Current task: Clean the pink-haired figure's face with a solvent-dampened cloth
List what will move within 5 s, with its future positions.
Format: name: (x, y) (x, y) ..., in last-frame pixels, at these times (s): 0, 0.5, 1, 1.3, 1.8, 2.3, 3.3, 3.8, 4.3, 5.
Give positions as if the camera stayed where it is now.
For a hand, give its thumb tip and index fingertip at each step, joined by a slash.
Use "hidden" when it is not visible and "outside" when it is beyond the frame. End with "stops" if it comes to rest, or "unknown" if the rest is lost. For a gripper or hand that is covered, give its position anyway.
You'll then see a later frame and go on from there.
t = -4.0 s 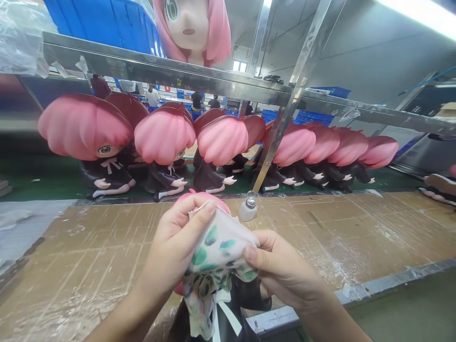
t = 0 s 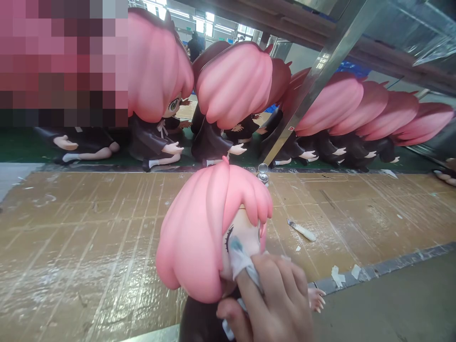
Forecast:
stained white cloth: (242, 263) (241, 270) (247, 264) (247, 262) (248, 272) (250, 260) (258, 262) (255, 244) (341, 287) (380, 340)
right hand: (228, 301)/(234, 271) (223, 311)/(236, 277) (239, 299)/(240, 274) (241, 295)/(242, 273) (250, 304)/(247, 278) (245, 295)/(244, 272) (255, 304)/(249, 268) (254, 282)/(244, 249) (416, 286)/(316, 264) unknown

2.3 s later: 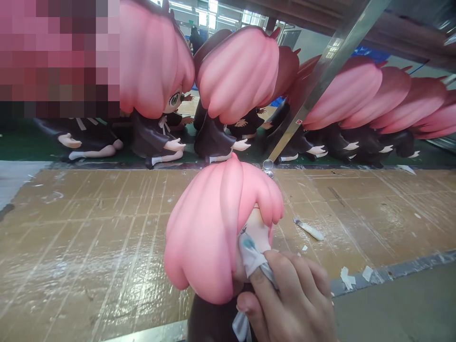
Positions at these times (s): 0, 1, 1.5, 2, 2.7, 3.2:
stained white cloth: (255, 262) (264, 265) (260, 246) (365, 306) hidden hidden
left hand: (317, 256)/(298, 234) (287, 226)/(285, 218) (345, 322)/(310, 269) unknown
right hand: (249, 301)/(248, 274) (260, 310)/(253, 270) (258, 287)/(248, 250) unknown

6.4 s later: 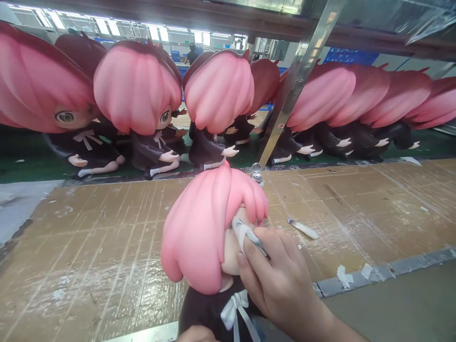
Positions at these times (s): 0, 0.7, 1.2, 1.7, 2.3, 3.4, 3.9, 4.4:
stained white cloth: (246, 234) (246, 236) (242, 244) (244, 246) (245, 238) (237, 238) (241, 243) (243, 250)
right hand: (245, 257)/(240, 246) (244, 252)/(240, 246) (245, 252)/(238, 248) (240, 263)/(238, 254) (234, 270)/(238, 250) (245, 247)/(236, 241) (234, 259)/(236, 248) (227, 281)/(234, 256)

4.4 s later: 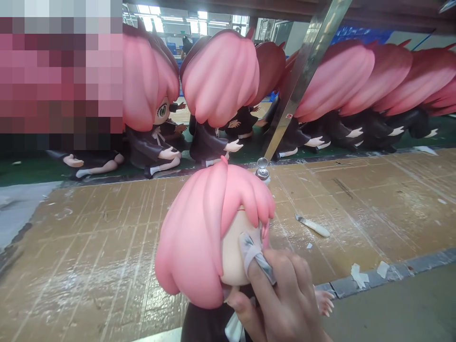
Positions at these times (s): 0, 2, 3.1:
stained white cloth: (254, 256) (253, 274) (244, 305)
pink-haired figure in black dress: (212, 260) (209, 265) (199, 276)
left hand: (286, 282)/(262, 289) (271, 265)/(255, 245) (256, 313)/(244, 273)
right hand: (238, 294)/(244, 262) (242, 298)/(242, 276) (242, 314)/(233, 298)

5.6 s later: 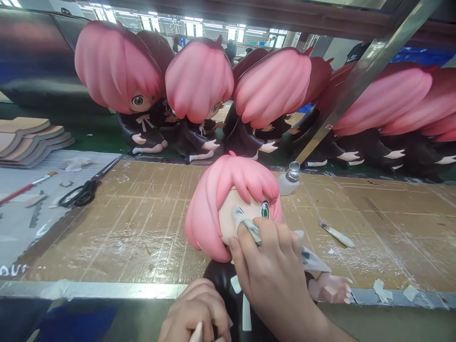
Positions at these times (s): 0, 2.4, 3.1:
stained white cloth: (249, 226) (320, 260) (344, 287)
right hand: (236, 240)/(238, 225) (357, 230)/(312, 265) (431, 262)/(332, 262)

